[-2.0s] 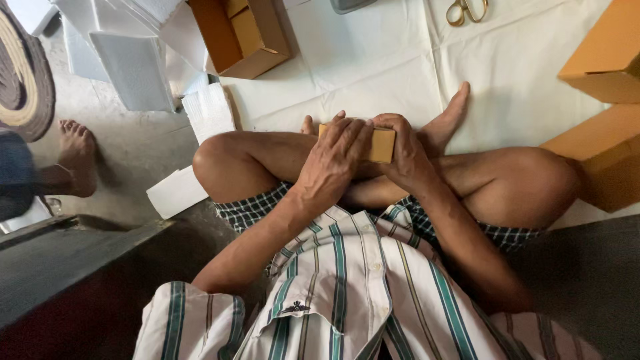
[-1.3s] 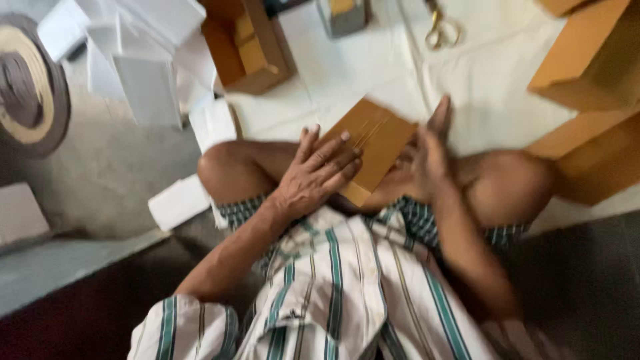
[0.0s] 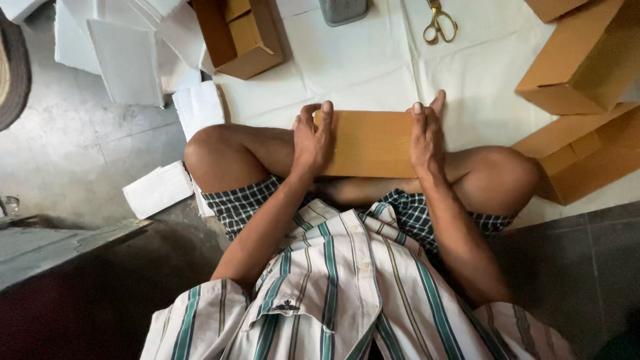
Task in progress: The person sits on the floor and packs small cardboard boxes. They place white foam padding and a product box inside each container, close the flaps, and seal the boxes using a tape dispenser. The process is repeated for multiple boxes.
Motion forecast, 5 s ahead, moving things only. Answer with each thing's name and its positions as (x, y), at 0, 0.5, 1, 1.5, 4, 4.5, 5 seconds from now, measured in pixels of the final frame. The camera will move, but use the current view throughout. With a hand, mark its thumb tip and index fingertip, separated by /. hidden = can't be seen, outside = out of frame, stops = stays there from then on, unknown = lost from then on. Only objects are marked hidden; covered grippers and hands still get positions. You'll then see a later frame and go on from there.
taped brown cardboard box: (370, 144) (373, 144) (371, 146) (375, 135) hidden outside outside
left hand: (328, 105)/(317, 109) (336, 108)/(327, 111) (339, 114)/(338, 103) (325, 118)/(316, 105) (347, 147)/(334, 150) (351, 150)/(337, 150) (354, 138)/(338, 138)
right hand: (420, 107)/(412, 110) (414, 104)/(415, 118) (410, 104)/(414, 119) (428, 102)/(434, 100) unknown

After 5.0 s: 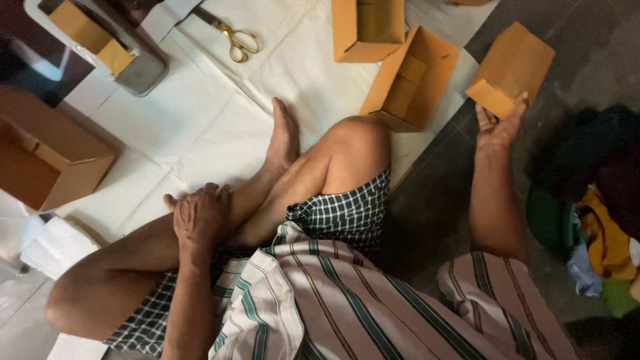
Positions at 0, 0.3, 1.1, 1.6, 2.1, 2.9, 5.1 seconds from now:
brown cardboard box with flaps: (45, 150) (45, 150) (45, 150) (40, 167) (175, 139) (223, 128) (212, 121)
left hand: (226, 189)/(216, 196) (228, 189)/(216, 195) (230, 202)/(221, 207) (81, 184)/(53, 181) (218, 176)/(219, 175) outside outside
right hand: (529, 96)/(511, 91) (530, 88)/(515, 88) (333, 100)/(340, 88) (345, 101)/(348, 91) (309, 91)/(305, 83) (257, 145)/(252, 104) (241, 142)/(240, 119)

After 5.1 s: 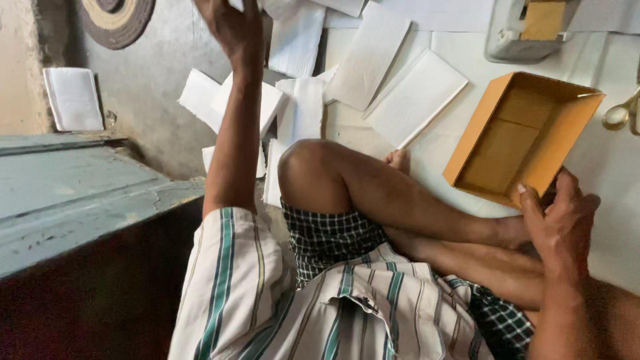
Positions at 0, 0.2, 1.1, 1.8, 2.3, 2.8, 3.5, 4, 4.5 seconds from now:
long white foam slab: hidden hidden hidden (225, 37) (391, 98) (533, 150) (504, 143) (499, 137) (503, 146)
narrow white foam slab: hidden (226, 39) (284, 38) (315, 59) stops
left hand: outside (215, 98)/(198, 89) (264, 53)/(291, 56) (247, 71)/(203, 43) (352, 113)/(403, 97) (534, 183)/(498, 146) (483, 178)/(514, 140) (481, 159)/(517, 143) (512, 78)/(516, 72)
right hand: (524, 187)/(555, 176) (520, 184)/(548, 174) (506, 196)/(545, 177) (512, 197)/(547, 174) (500, 204)/(542, 173) (505, 198)/(525, 172) (495, 207)/(507, 205) (496, 202)/(519, 184) (509, 200)/(525, 193)

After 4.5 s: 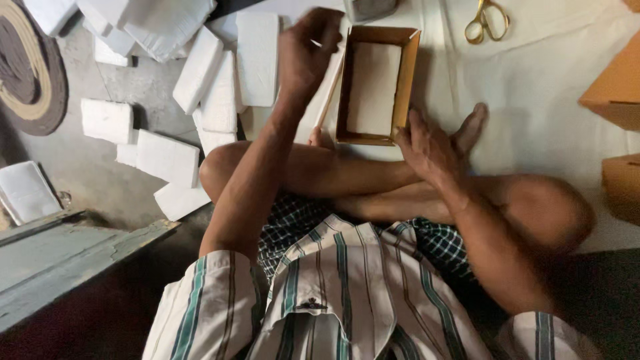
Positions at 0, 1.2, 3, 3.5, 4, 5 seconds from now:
brown cardboard box with flaps: (376, 86) (388, 82) (388, 82) (394, 83) (372, 100) (374, 98)
long white foam slab: (373, 88) (388, 81) (437, 7) (276, 47) stops
wide white foam slab: (318, 90) (272, 60) (363, 151) (364, 130) (381, 98) (384, 94)
left hand: (336, 26)/(338, 19) (301, 55)/(275, 59) (352, 133)/(345, 132) (358, 110)/(346, 110) (376, 72)/(370, 72) (364, 119)/(382, 72)
right hand: (399, 133)/(409, 122) (373, 113)/(373, 49) (423, 41)/(440, 13) (425, 76)/(433, 62) (421, 78)/(425, 69) (420, 75)/(431, 65)

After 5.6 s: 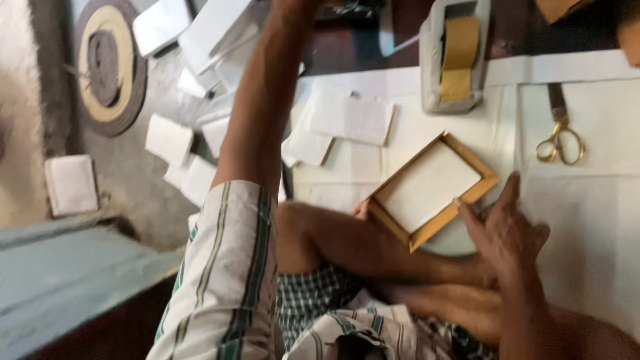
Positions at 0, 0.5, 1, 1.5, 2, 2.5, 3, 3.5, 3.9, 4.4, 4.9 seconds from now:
brown cardboard box with flaps: (430, 190) (421, 185) (428, 213) (422, 188) (415, 185) (425, 188) (435, 203) (438, 196) (442, 198) (437, 199) (437, 184)
black smartwatch product box: hidden hidden (433, 193) (433, 192) (418, 184) (425, 203) (431, 205) (422, 207) (415, 208) (406, 207) (439, 217)
right hand: (457, 204)/(518, 175) (463, 183)/(499, 161) (463, 199)/(475, 176) (460, 183)/(483, 163) (462, 184)/(476, 164) (433, 205)/(457, 194) (461, 183)/(473, 179) (433, 232)/(441, 186) (427, 235)/(428, 182) (424, 203)/(420, 170) (541, 200)/(544, 188)

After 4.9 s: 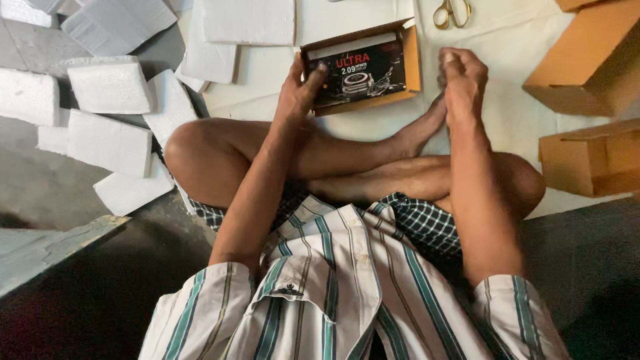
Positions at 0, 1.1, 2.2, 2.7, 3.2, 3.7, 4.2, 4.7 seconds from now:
brown cardboard box with flaps: (360, 68) (368, 87) (363, 95) (377, 101) (361, 83) (365, 90) (370, 90) (371, 77)
left hand: (317, 65)/(306, 50) (323, 78)/(323, 60) (329, 87)/(336, 58) (364, 100)/(332, 82) (366, 73)/(336, 50) (365, 71)/(353, 58) (362, 63)/(353, 55) (372, 48)/(360, 38)
right hand: (444, 53)/(445, 44) (419, 70)/(407, 49) (384, 113)/(402, 72) (387, 120)/(404, 71) (366, 108)/(381, 88) (365, 104)/(368, 79) (366, 102)/(366, 81) (410, 26)/(423, 11)

